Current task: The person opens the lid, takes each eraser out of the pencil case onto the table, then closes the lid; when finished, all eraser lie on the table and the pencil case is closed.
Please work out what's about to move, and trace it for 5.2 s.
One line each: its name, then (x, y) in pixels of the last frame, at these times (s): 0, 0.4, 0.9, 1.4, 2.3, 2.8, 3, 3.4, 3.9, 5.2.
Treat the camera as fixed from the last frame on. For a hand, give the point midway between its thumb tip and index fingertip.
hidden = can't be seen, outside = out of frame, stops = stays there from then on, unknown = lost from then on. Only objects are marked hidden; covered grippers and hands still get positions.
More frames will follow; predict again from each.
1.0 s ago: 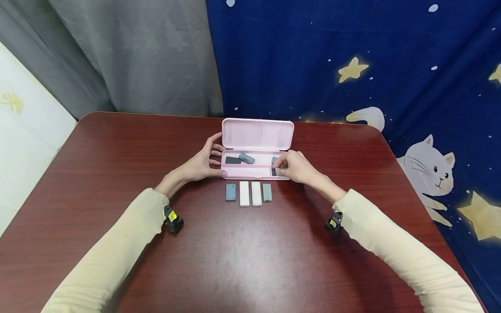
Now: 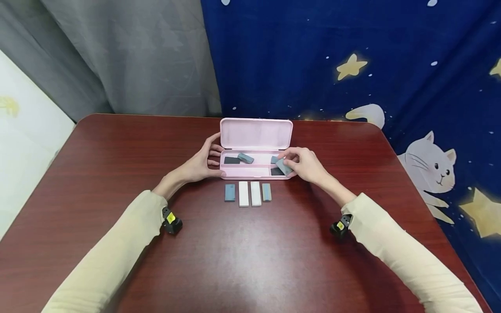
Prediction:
gray-blue eraser: (283, 167) (285, 173) (283, 187) (282, 186) (279, 194) stops
right hand: (276, 161) (278, 167) (277, 180) (277, 181) (275, 188) (275, 188) (276, 189) (276, 189) (279, 183) (242, 154)

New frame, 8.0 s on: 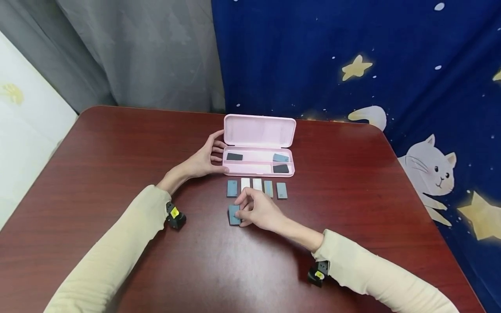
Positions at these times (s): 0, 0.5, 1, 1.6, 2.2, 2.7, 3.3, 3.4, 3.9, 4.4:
right hand: (231, 211) (233, 211) (231, 210) (235, 204) (260, 164) (271, 151) (271, 156) (271, 156) (271, 148) (271, 146)

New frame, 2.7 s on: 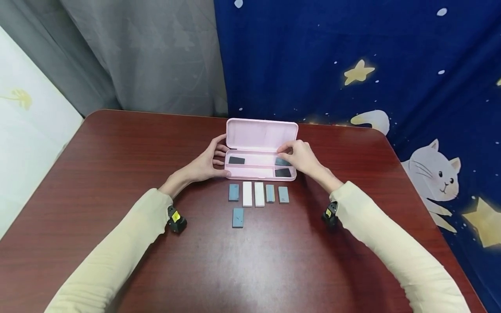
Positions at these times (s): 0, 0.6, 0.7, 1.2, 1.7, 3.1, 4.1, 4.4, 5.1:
blue eraser: (282, 162) (280, 160) (280, 160) (279, 158) (279, 156) (277, 184) (255, 219) stops
right hand: (273, 155) (273, 159) (273, 159) (273, 152) (273, 149) (272, 177) (252, 213) stops

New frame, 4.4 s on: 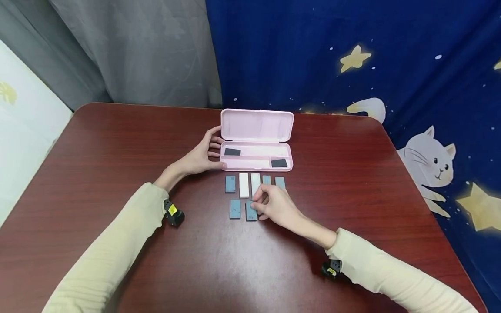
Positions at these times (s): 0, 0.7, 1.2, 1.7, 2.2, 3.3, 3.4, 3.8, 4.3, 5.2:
black eraser: (279, 163) (279, 163) (279, 163) (279, 163) (276, 163) (275, 164) (275, 164) (276, 164) (282, 160) (274, 198)
right hand: (248, 206) (249, 204) (245, 209) (259, 184) (271, 162) (271, 163) (271, 164) (271, 163) (275, 153) (270, 191)

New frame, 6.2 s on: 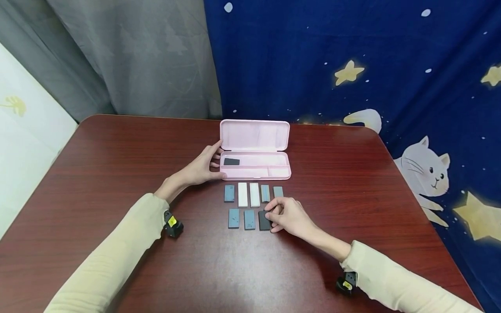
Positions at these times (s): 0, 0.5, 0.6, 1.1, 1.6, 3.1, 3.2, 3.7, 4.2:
black eraser: (232, 162) (232, 162) (232, 162) (232, 162) (232, 162) (232, 159) (232, 157) (239, 155) (252, 164)
right hand: (262, 215) (265, 209) (265, 206) (254, 178) (239, 158) (227, 155) (229, 153) (233, 150) (246, 159)

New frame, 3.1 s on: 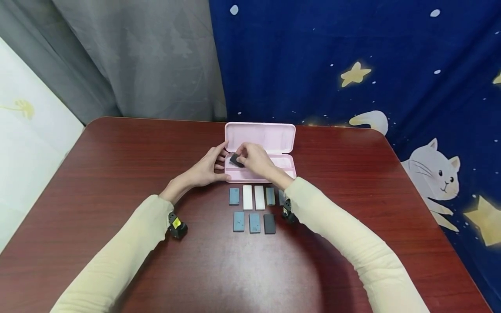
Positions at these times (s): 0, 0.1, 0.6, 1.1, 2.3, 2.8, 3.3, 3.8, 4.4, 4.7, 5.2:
black eraser: (236, 161) (237, 160) (244, 158) (257, 166) (287, 213) (284, 219) stops
right hand: (232, 157) (233, 155) (238, 152) (251, 161) (282, 209) (280, 215) (281, 216) (282, 213) (291, 160) (290, 153) (287, 154)

